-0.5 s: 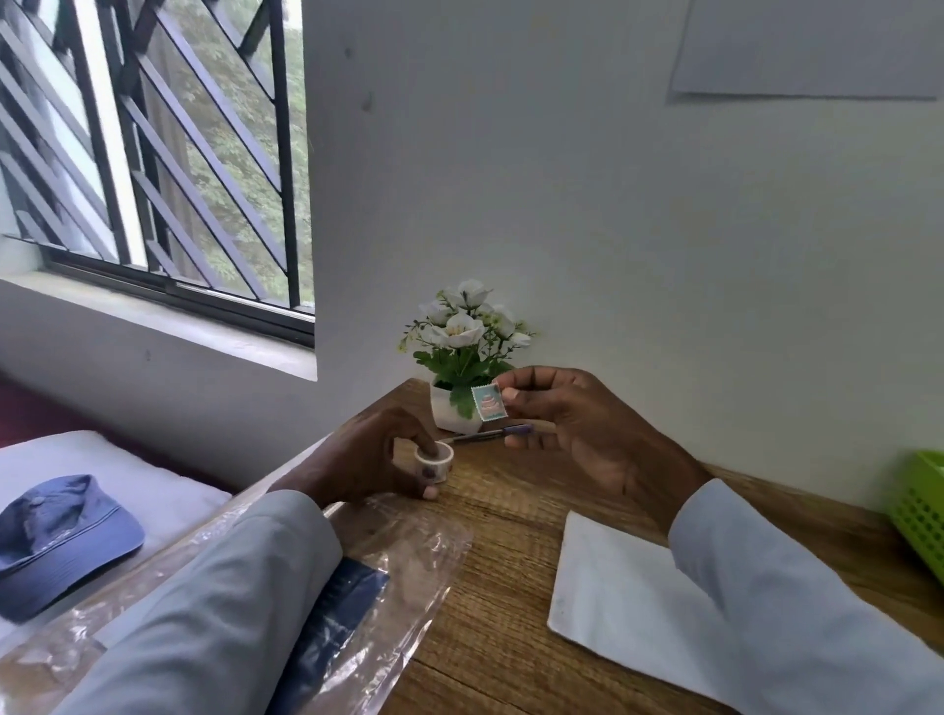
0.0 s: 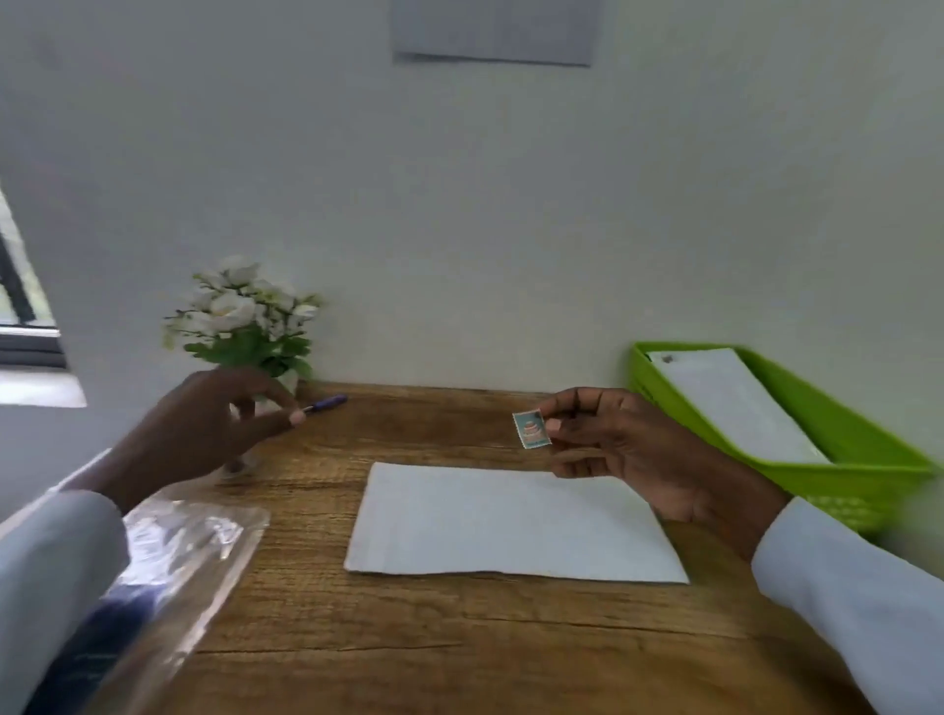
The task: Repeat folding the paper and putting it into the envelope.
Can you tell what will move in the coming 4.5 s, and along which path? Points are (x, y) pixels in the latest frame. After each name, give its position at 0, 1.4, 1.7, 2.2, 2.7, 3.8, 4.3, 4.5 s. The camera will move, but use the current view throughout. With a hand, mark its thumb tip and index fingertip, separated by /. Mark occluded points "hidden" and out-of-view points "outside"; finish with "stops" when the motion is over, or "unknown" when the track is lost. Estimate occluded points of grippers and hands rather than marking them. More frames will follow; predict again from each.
small teal postage stamp: (531, 429) (604, 484) stops
long white envelope: (513, 523) (513, 523) (513, 523) (513, 523) (513, 523) (513, 523) (513, 523) (475, 530)
left hand: (308, 417)/(301, 405) (608, 514)/(588, 459) (608, 514)/(600, 472) (605, 515)/(602, 476) (606, 514)/(608, 491) (620, 526)/(591, 466) (612, 521)/(572, 458) (601, 516)/(555, 466)
right hand: (546, 430)/(533, 415) (614, 482)/(604, 473) (609, 485)/(603, 475) (598, 493)/(609, 475) (604, 490)/(593, 477) (601, 500)/(580, 463) (618, 508)/(602, 480) (615, 512)/(602, 489)

